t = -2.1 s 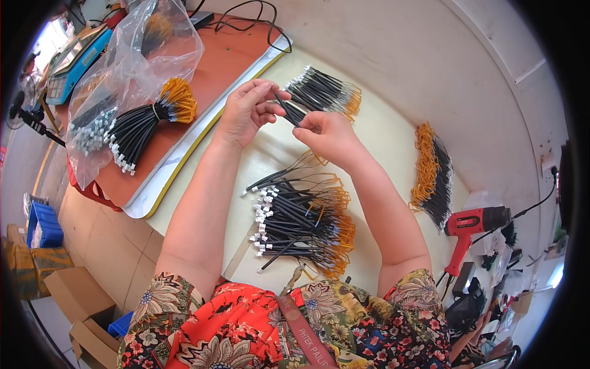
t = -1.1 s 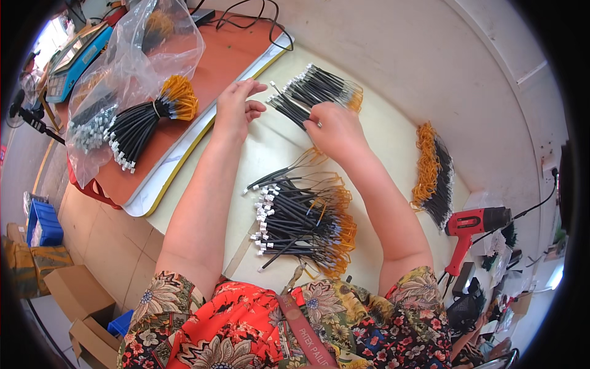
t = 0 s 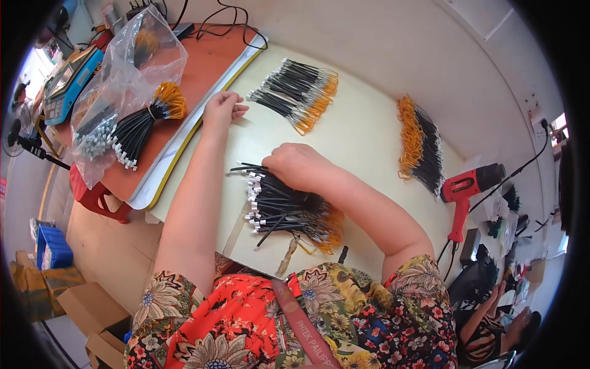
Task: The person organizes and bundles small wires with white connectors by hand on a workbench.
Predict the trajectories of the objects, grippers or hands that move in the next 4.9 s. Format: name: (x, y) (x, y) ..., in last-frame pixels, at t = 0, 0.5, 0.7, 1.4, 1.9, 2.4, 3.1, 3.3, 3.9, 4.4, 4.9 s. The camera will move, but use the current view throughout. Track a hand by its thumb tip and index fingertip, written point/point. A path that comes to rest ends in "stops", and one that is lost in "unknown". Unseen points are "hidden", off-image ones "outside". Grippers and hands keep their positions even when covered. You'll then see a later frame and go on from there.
black-sleeved orange wire with white connector: (264, 167) (282, 117) (272, 120) (269, 129) (267, 119) (270, 118) (273, 116) (278, 117) (278, 117) (278, 117) hidden
black-sleeved orange wire with white connector: hidden hidden hidden hidden hidden hidden (275, 167) (275, 167) (275, 167) (274, 169) (269, 122)
left hand: (234, 93)/(237, 95) (247, 96)/(256, 96) (249, 94)/(257, 94) (238, 92)/(242, 93) (241, 92)/(246, 95) (239, 91)/(244, 94) (228, 90)/(232, 91) (227, 90)/(231, 92) (231, 95)/(233, 93) (236, 92)/(239, 91) (247, 94)/(259, 95)
right hand: (278, 167)/(278, 167) (289, 128)/(290, 128) (276, 126)/(276, 130) (280, 143)/(281, 149) (272, 127)/(275, 132) (274, 127)/(281, 127) (283, 117)/(288, 115) (285, 135)/(290, 132) (283, 173)/(285, 169) (291, 170)/(290, 167) (281, 126)/(280, 128)

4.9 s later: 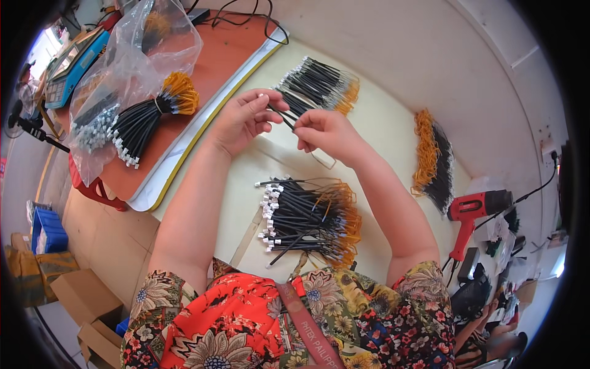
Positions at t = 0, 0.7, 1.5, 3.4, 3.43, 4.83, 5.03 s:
black-sleeved orange wire with white connector: (293, 129) (283, 134) (281, 124) hidden hidden hidden hidden
black-sleeved orange wire with white connector: (291, 182) (291, 182) (291, 182) (291, 179) (293, 176) (286, 130) (287, 133)
left hand: (266, 92)/(279, 94) (248, 85)/(262, 80) (250, 83)/(260, 90) (244, 83)/(251, 82) (245, 84)/(252, 83) (250, 83)/(255, 81) (251, 84)/(256, 82)
right hand: (300, 131)/(298, 132) (288, 141)/(285, 147) (284, 130)/(290, 129) (308, 176)/(309, 174) (309, 174)/(310, 171) (290, 139)/(291, 144) (290, 139)/(292, 146)

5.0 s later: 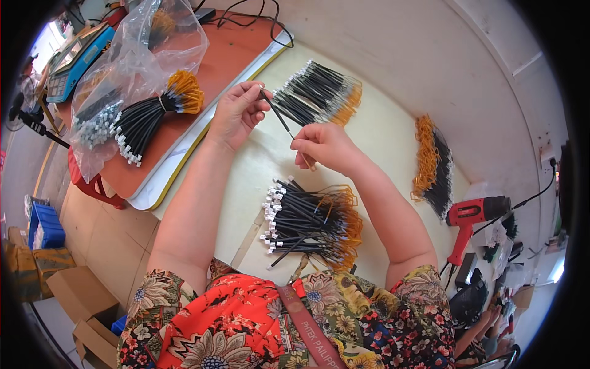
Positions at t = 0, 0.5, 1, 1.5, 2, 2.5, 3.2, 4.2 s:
black-sleeved orange wire with white connector: (291, 136) (289, 124) (287, 124) (295, 124) (299, 130) (299, 130) hidden hidden
black-sleeved orange wire with white connector: hidden hidden hidden hidden (311, 194) (313, 168) (292, 132) (289, 124)
left hand: (257, 86)/(262, 84) (262, 87)/(264, 89) (259, 87)/(260, 89) (246, 83)/(248, 84) (249, 85)/(252, 86) (250, 85)/(255, 85) (260, 87)/(265, 88) (259, 87)/(264, 89)
right hand: (295, 142)/(296, 149) (289, 125)/(293, 127) (289, 128)/(295, 125) (298, 124)/(305, 124) (312, 189)/(312, 187) (321, 173)/(325, 170) (291, 142)/(294, 142) (288, 131)/(295, 132)

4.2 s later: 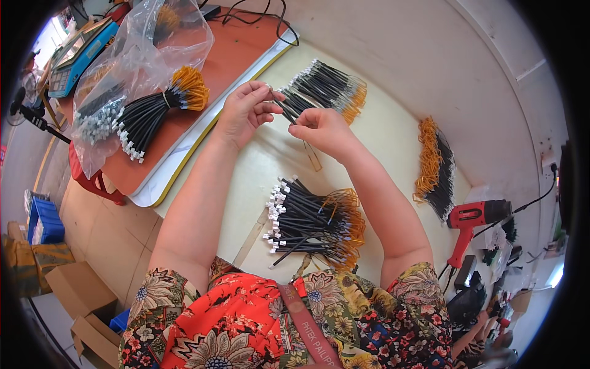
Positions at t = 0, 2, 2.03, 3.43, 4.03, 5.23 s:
black-sleeved orange wire with white connector: (293, 123) (303, 135) (303, 135) hidden hidden hidden
black-sleeved orange wire with white connector: hidden (315, 166) (317, 159) (291, 120) (292, 122) (296, 137)
left hand: (264, 86)/(269, 87) (267, 88)/(272, 87) (269, 89)/(275, 88) (263, 82)/(270, 89) (260, 80)/(264, 88) (247, 80)/(253, 83)
right hand: (292, 130)/(299, 131) (325, 163)/(320, 156) (327, 158)/(322, 151) (292, 121)/(292, 127) (294, 128)/(300, 127) (315, 195)/(319, 193)

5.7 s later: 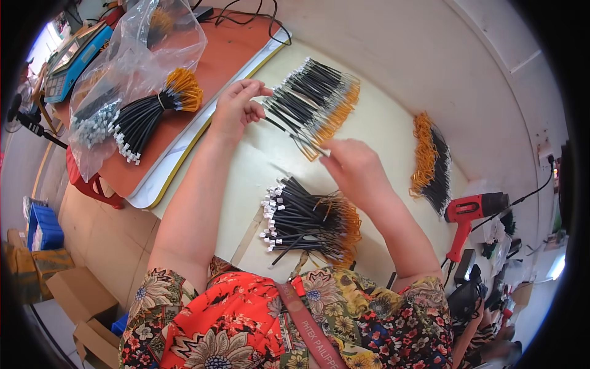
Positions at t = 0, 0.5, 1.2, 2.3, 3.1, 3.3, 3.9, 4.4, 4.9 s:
black-sleeved orange wire with white connector: (322, 152) (295, 128) (295, 132) (295, 122) (318, 107) (315, 101) hidden hidden hidden
left hand: (255, 84)/(262, 85) (273, 91)/(278, 93) (259, 83)/(265, 86) (258, 82)/(262, 87) (249, 81)/(254, 82) (246, 80)/(250, 80) (241, 77)/(250, 75) (245, 81)/(250, 79) (247, 75)/(254, 74)
right hand: (328, 159)/(331, 155) (296, 128)/(295, 132) (300, 143)/(297, 148) (295, 130)/(299, 131) (324, 108)/(327, 108) (320, 102)/(322, 103) (317, 168)/(319, 165) (292, 139)/(302, 138) (328, 201)/(324, 193)

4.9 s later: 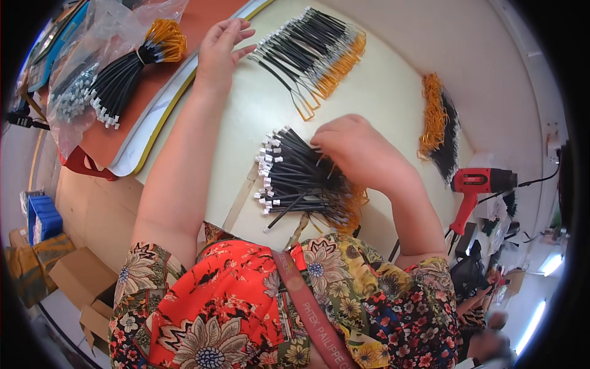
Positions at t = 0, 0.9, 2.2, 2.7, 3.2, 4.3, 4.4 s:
black-sleeved orange wire with white connector: (318, 151) (303, 71) (291, 78) (298, 71) (301, 75) (294, 69) (294, 69)
left hand: (234, 21)/(243, 21) (271, 38)/(287, 38) (246, 29)/(256, 29) (246, 26)/(258, 24) (246, 26)/(256, 27) (254, 29)/(261, 33) (254, 29)/(261, 33)
right hand: (330, 157)/(325, 148) (311, 72)/(305, 79) (295, 86)/(298, 92) (303, 82)/(307, 84) (304, 83)/(307, 86) (297, 76)/(301, 73) (297, 75)/(301, 73)

